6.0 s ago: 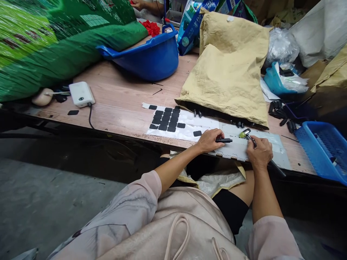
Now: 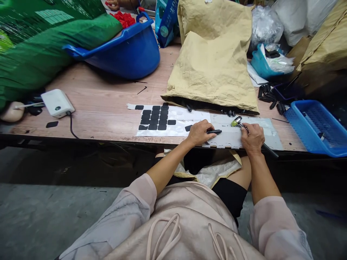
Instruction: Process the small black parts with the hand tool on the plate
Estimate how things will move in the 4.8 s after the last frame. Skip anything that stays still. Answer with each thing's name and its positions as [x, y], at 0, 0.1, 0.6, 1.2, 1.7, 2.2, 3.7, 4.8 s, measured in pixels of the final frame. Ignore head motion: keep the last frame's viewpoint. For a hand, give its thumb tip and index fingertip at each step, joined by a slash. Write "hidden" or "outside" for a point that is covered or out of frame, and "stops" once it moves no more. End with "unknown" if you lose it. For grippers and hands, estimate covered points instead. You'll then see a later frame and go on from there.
small hammer with yellow-green taped head: [246, 130] [247, 129] [228, 139] [240, 135] [244, 131] [244, 131] [244, 131] [233, 135]
small black oblong part: [214, 131] [214, 132] [214, 131] [215, 132] [214, 132] [217, 171] hidden hidden
small black oblong part: [189, 108] [189, 108] [189, 108] [189, 108] [189, 108] [189, 108] [217, 130] [217, 130]
left hand: [214, 135]/[213, 132] [214, 135]/[213, 132] [215, 134]/[215, 132] [214, 134]/[214, 132] [212, 134]/[213, 130] [215, 172]/[215, 167] [216, 134]/[217, 130] [217, 133]/[215, 131]
right hand: [243, 128]/[242, 125] [244, 128]/[242, 125] [227, 137]/[222, 131] [237, 134]/[233, 128] [241, 130]/[240, 126] [240, 130]/[240, 126] [241, 130]/[240, 126] [232, 133]/[229, 127]

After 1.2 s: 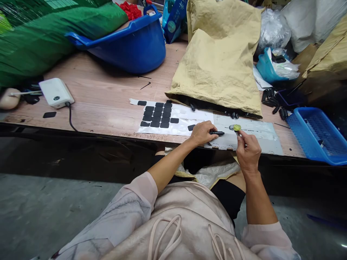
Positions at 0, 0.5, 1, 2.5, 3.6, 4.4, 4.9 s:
small black oblong part: [217, 133] [215, 132] [217, 172] hidden hidden hidden hidden
small black oblong part: [192, 108] [192, 108] [192, 108] [219, 131] [219, 131] [219, 129] [222, 130]
left hand: [216, 135]/[216, 132] [214, 135]/[215, 131] [215, 173]/[214, 168] [218, 135]/[219, 131] [219, 134]/[217, 132] [218, 132]/[218, 132] [220, 131]/[218, 133]

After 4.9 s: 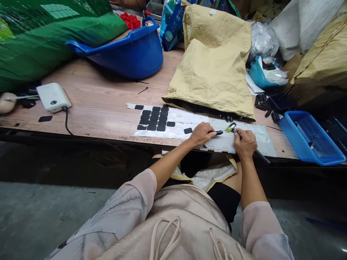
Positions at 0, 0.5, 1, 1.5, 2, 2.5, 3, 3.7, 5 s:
small hammer with yellow-green taped head: [240, 135] [240, 135] [239, 136] [239, 135] [239, 136] [239, 136] [240, 135] [226, 135] [237, 134]
small black oblong part: hidden hidden hidden [212, 129] [217, 130] [212, 128] [212, 130] [212, 129] [218, 143]
left hand: [215, 133]/[214, 136] [198, 170]/[197, 170] [195, 110]/[193, 111] [207, 131]/[206, 128] [218, 129]/[217, 125] [211, 130]/[214, 121] [211, 132]/[211, 129] [212, 131]/[212, 129] [216, 145]/[215, 144]
right hand: [236, 134]/[235, 130] [236, 134]/[236, 130] [236, 134]/[235, 130] [236, 134]/[235, 131] [236, 134]/[235, 131] [236, 134]/[235, 130] [237, 133]/[235, 130] [224, 133]/[220, 127] [233, 133]/[232, 129]

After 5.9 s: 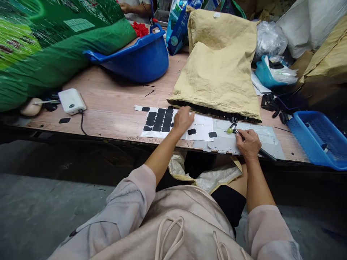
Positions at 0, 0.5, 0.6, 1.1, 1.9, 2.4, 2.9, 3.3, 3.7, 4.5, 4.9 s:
small hammer with yellow-green taped head: [242, 136] [242, 136] [242, 136] [242, 136] [229, 139] [237, 137] [247, 136] stops
small black oblong part: hidden hidden [187, 107] [219, 132] [216, 131] [219, 131] [220, 135] [223, 142] hidden hidden hidden
left hand: [195, 114]/[194, 114] [188, 108]/[186, 108] [189, 111]/[188, 110] [216, 135]/[216, 132] [217, 134]/[218, 131] [216, 134]/[217, 131] [216, 138]/[216, 133] [221, 146]/[220, 142] [207, 173]/[206, 169] unknown
right hand: [238, 134]/[237, 130] [238, 134]/[236, 130] [238, 134]/[236, 130] [238, 134]/[236, 130] [228, 137]/[224, 130] [235, 135]/[232, 129] [244, 135]/[242, 131] stops

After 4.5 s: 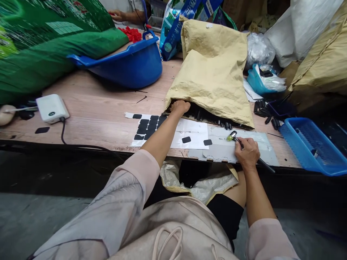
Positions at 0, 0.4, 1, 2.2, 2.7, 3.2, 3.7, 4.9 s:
small hammer with yellow-green taped head: [241, 144] [240, 144] [241, 143] [241, 143] [242, 142] [234, 151] [236, 151] [245, 143]
right hand: [238, 142]/[236, 138] [237, 142]/[236, 139] [237, 142]/[236, 138] [237, 141]/[236, 137] [240, 140]/[239, 136] [230, 150]/[226, 142] [232, 149]/[228, 143] [241, 142]/[241, 138]

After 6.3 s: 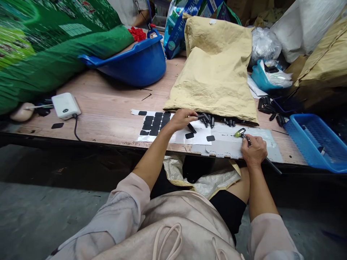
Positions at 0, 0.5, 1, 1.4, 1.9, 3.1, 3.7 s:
small hammer with yellow-green taped head: [248, 141] [248, 141] [248, 141] [239, 146] [239, 147] [255, 140] [255, 138]
small black oblong part: [198, 117] [222, 139] [221, 140] [220, 140] [221, 140] [224, 140] [210, 177]
left hand: [196, 118]/[198, 118] [220, 140]/[221, 139] [219, 143]/[220, 139] [220, 143]/[221, 139] [220, 143]/[222, 140] [220, 138]/[221, 140] [208, 176]/[208, 175]
right hand: [245, 139]/[245, 135] [245, 139]/[244, 135] [245, 139]/[243, 135] [236, 143]/[233, 137] [235, 145]/[232, 139] [252, 139]/[251, 134] [251, 139]/[252, 134]

